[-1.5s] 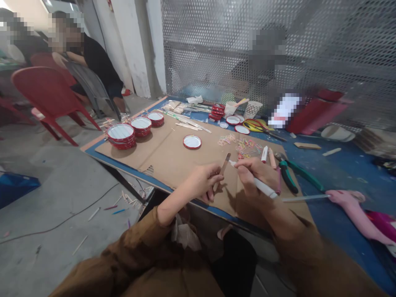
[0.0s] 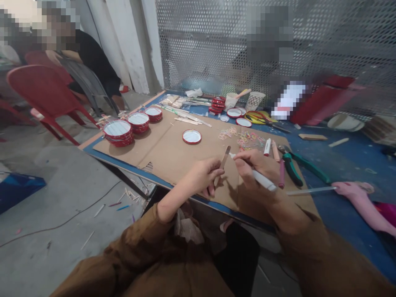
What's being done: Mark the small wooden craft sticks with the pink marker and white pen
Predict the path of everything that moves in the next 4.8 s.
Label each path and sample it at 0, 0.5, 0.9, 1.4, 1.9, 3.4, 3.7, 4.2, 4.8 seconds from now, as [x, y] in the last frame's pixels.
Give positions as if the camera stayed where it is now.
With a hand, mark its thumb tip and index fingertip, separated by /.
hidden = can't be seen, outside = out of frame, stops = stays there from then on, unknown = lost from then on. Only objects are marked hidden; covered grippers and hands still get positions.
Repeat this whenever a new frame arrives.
wooden craft stick with colored tip: [223, 161] [224, 161] [224, 161] [224, 160] [223, 160] [225, 150] [227, 147] stops
white marker pen: [253, 172] [253, 172] [257, 173] [254, 174] [254, 173] [261, 162] [261, 162] [257, 158] [254, 157]
left hand: [223, 173]/[221, 176] [222, 173]/[221, 176] [223, 172]/[220, 176] [223, 173]/[220, 176] [223, 172]/[220, 176] [227, 160]/[227, 164] [229, 160]/[227, 161] [226, 163]/[227, 164] [227, 162]/[227, 165]
right hand: [236, 160]/[233, 163] [236, 160]/[234, 164] [239, 159]/[236, 162] [236, 160]/[233, 163] [236, 160]/[232, 163] [245, 150]/[241, 151] [246, 151]/[239, 150] [246, 147]/[236, 150] [244, 146]/[235, 148]

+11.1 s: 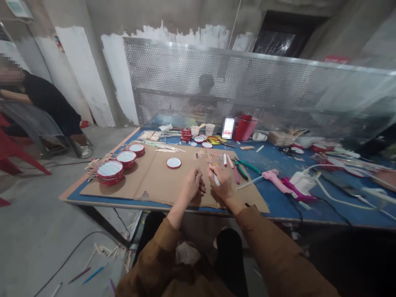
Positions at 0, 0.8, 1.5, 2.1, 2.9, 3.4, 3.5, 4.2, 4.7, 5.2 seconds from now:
wooden craft stick with colored tip: [197, 163] [201, 164] [194, 163] [190, 161] [206, 126] [203, 142] [203, 141] [208, 150] stops
white marker pen: [214, 175] [214, 174] [221, 174] [208, 172] [209, 141] [208, 149] [208, 149] [227, 151] [227, 151] [224, 151]
left hand: [203, 173]/[202, 176] [201, 177]/[201, 181] [199, 174]/[197, 180] [196, 169]/[194, 175] [203, 137]/[202, 142] [203, 148]/[204, 150] [203, 148]/[204, 150] [210, 160]/[208, 158] stops
right hand: [209, 170]/[206, 171] [210, 169]/[207, 170] [215, 169]/[211, 169] [201, 174]/[200, 168] [202, 143]/[201, 135] [203, 151]/[204, 148] [203, 152]/[204, 148] [222, 143]/[219, 147] [221, 147]/[223, 149] [217, 147]/[219, 151]

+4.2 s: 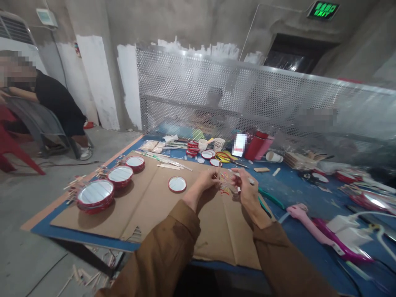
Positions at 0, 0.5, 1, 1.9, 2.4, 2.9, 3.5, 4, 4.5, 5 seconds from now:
white marker pen: [244, 177] [243, 177] [241, 178] [235, 177] stops
right hand: [239, 167]/[232, 170] [236, 171]/[238, 173] [233, 171]/[234, 176] [230, 171]/[228, 175] stops

